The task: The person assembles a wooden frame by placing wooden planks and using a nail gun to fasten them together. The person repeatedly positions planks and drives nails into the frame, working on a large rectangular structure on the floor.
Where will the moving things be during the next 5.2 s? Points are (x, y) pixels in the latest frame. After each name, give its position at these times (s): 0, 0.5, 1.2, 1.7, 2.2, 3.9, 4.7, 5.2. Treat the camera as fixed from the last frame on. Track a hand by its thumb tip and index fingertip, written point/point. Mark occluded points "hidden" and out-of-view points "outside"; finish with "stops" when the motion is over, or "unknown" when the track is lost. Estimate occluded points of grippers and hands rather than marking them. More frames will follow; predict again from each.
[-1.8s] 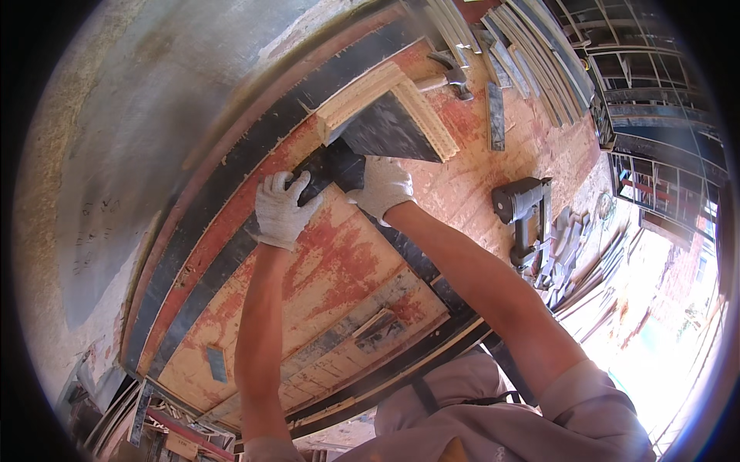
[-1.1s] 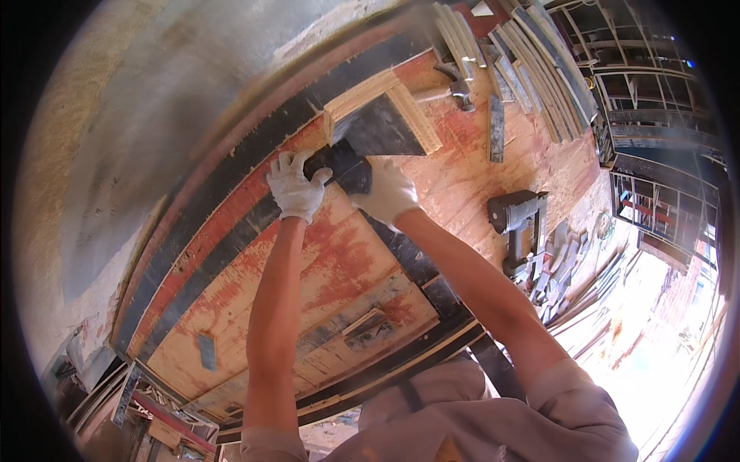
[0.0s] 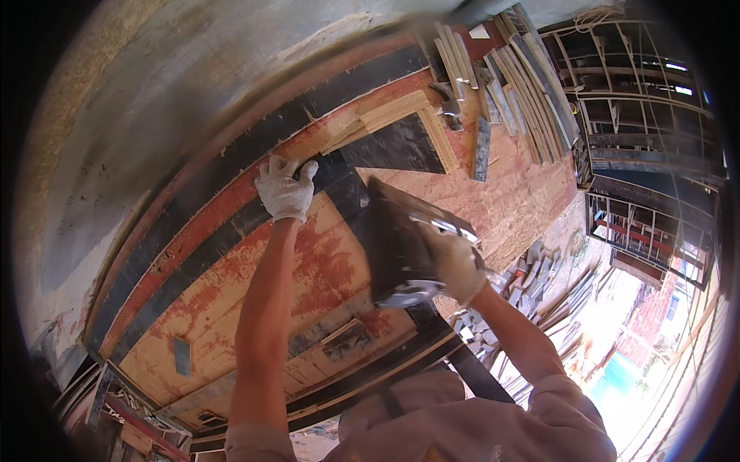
black pneumatic nail gun: (410, 243) (364, 223) (360, 226) (359, 223) (339, 227) (428, 276) (427, 268) (414, 260)
short black plywood plank: (305, 169) (313, 168) (310, 172) (287, 192) (273, 200) (300, 194) stops
short gray mottled plywood plank: (345, 340) (345, 340) (345, 340) (345, 340) (345, 340) (355, 334) (337, 175) (338, 177)
left hand: (312, 164)/(297, 168) (312, 165)/(304, 165) (312, 164)/(301, 160) (292, 215)/(267, 190) (289, 219)/(268, 190) (357, 346)/(350, 331) (331, 177)/(312, 168) (334, 171)/(317, 157)
right hand: (412, 263)/(415, 226) (370, 227)/(377, 214) (373, 240)/(374, 220) (369, 249)/(369, 202) (331, 258)/(334, 264) (408, 290)/(403, 289) (400, 280)/(404, 294) (389, 271)/(380, 253)

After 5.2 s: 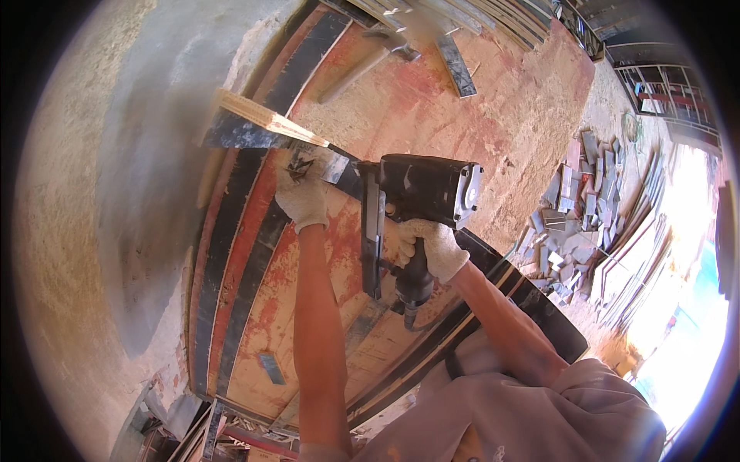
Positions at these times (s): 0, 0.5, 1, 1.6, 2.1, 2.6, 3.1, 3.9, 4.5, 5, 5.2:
black pneumatic nail gun: (414, 208) (402, 209) (393, 214) (397, 213) (369, 201) (359, 205) (359, 204) (649, 331) (613, 219) (584, 246) (577, 220)
short dark worn plywood plank: (407, 300) (407, 300) (407, 300) (407, 300) (407, 300) (407, 300) (407, 300) (407, 300) (407, 300) (414, 298) (420, 291)
left hand: (318, 159)/(300, 155) (316, 163)/(292, 160) (317, 162)/(296, 152) (316, 161)/(287, 156) (205, 108)/(239, 90) (189, 108)/(236, 93) (196, 104)/(240, 93) (335, 278)/(320, 266) (403, 291)/(391, 279) (405, 302)/(396, 295) (415, 280)/(407, 274)
right hand: (401, 228)/(390, 214) (384, 222)/(375, 213) (375, 230)/(379, 242) (378, 229)/(379, 238) (346, 231)/(355, 243) (339, 230)/(342, 248) (342, 229)/(339, 245) (568, 354)/(561, 350) (601, 255)/(604, 241) (581, 261)/(581, 244) (577, 240)/(576, 222)

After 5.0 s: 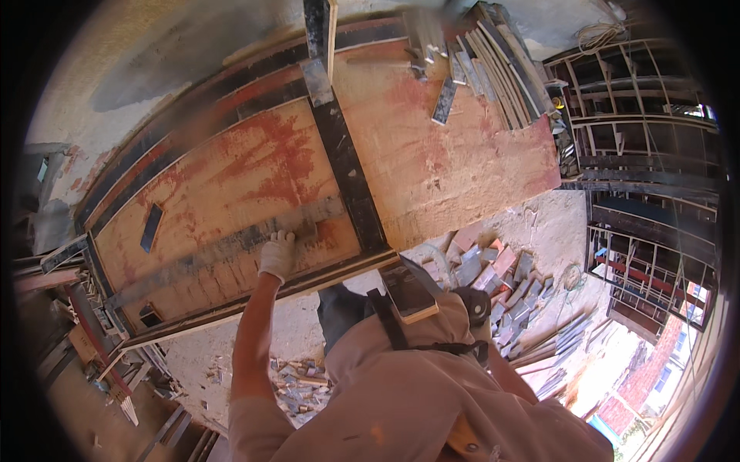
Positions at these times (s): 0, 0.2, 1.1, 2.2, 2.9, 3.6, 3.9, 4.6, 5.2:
black pneumatic nail gun: (472, 306) (476, 278) (414, 207) (401, 197) (394, 205) (443, 218) (466, 276) (185, 277) (172, 269)
short dark worn plywood plank: (301, 233) (310, 222) (367, 229) (368, 240) stops
left hand: (290, 245)/(287, 234) (311, 223)/(308, 219) (374, 249)/(361, 254) (374, 272)/(370, 253) (425, 303)/(417, 292) (405, 304)/(386, 279) (230, 316)/(201, 307) (189, 322)/(186, 312) (139, 317)/(138, 313)
right hand: (463, 317)/(470, 303) (468, 294)/(474, 280) (418, 230)/(418, 224) (421, 217)/(424, 216) (421, 219)/(427, 216) (456, 237)/(451, 235) (463, 287)/(468, 289) (205, 274)/(204, 258) (167, 250)/(178, 240)

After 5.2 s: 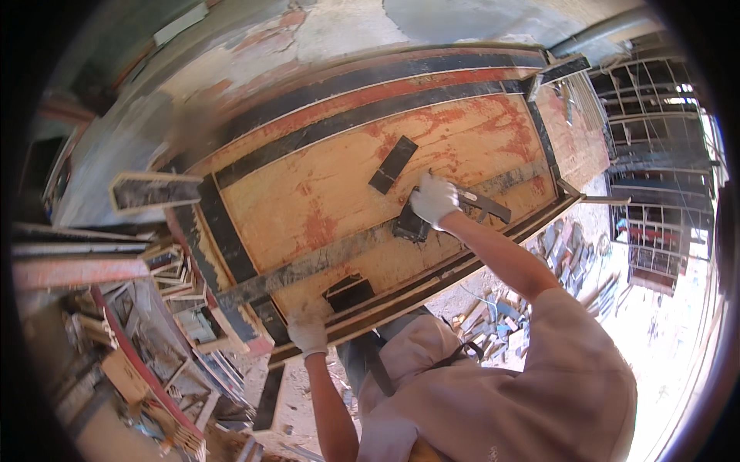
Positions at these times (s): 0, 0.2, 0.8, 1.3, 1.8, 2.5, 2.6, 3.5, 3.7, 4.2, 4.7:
black pneumatic nail gun: (434, 214) (430, 222) (430, 222) (430, 222) (430, 222) (430, 222) (430, 222) (452, 215) (436, 214) (255, 182) (234, 177)
short smooth black plywood plank: (393, 164) (405, 156) (304, 212) (304, 212) (300, 212) (224, 179) (225, 180) (240, 180) (239, 179) (233, 181) (218, 195)
left hand: (313, 306)/(304, 302) (266, 268)/(251, 264) (219, 185)/(202, 193) (222, 186)/(201, 189) (224, 187)/(207, 198) (235, 194)/(206, 189) (236, 194)/(209, 191) (239, 196)/(201, 203) (241, 194)/(199, 198) (239, 196)/(211, 202) (232, 191)/(214, 194)
right hand: (415, 196)/(428, 185) (379, 171)/(409, 160) (263, 187)/(255, 162) (237, 186)/(224, 169) (306, 230)/(297, 192) (240, 186)/(229, 177) (240, 188)/(230, 177) (462, 237)/(473, 205) (444, 227)/(451, 203) (255, 209)/(257, 215) (233, 199)/(236, 202)

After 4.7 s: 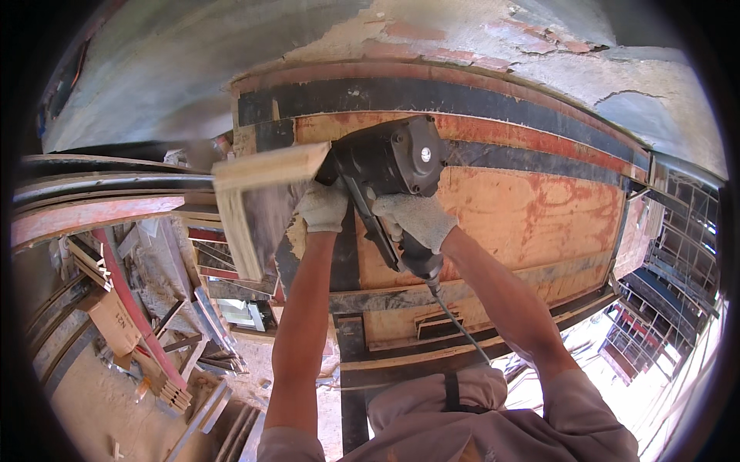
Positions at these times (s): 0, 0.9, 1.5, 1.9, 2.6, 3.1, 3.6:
black pneumatic nail gun: (387, 173) (485, 185) (494, 184) (491, 190) (454, 233) (420, 287) (502, 313)
short smooth black plywood plank: (328, 169) (370, 161) (368, 160) (365, 157) (377, 157) stops
left hand: (349, 170)/(314, 159) (355, 176)/(309, 183) (347, 175)/(294, 175) (349, 175)/(293, 170) (303, 151)/(275, 126) (292, 144)/(274, 121) (406, 293)/(399, 285)
right hand: (374, 203)/(377, 209) (457, 219)/(462, 221) (466, 214)/(465, 213) (465, 219)/(459, 219) (419, 248)/(423, 215) (405, 244)/(407, 225) (500, 308)/(504, 294)

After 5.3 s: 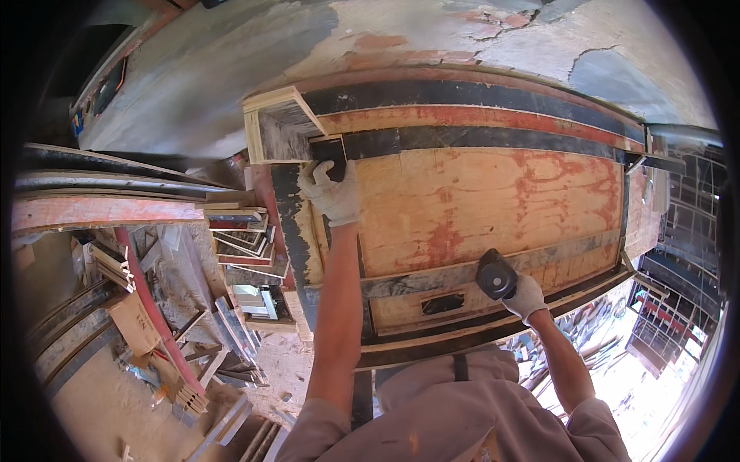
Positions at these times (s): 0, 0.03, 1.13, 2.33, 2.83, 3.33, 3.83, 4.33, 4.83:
black pneumatic nail gun: (496, 277) (496, 277) (363, 199) (365, 224) (370, 223) (369, 198) (361, 194) (358, 192) (357, 188)
left hand: (347, 163)/(330, 164) (347, 164)/(330, 164) (328, 158)/(302, 132) (333, 161)/(306, 135) (333, 160)/(306, 132) (284, 106)/(256, 83) (274, 99)/(265, 96) stops
right hand: (500, 289)/(504, 281) (500, 290)/(504, 281) (379, 204)/(383, 187) (382, 233)/(378, 210) (394, 228)/(391, 207) (398, 212)/(388, 185) (383, 204)/(367, 171) (380, 201)/(371, 178) (385, 199)/(375, 176)

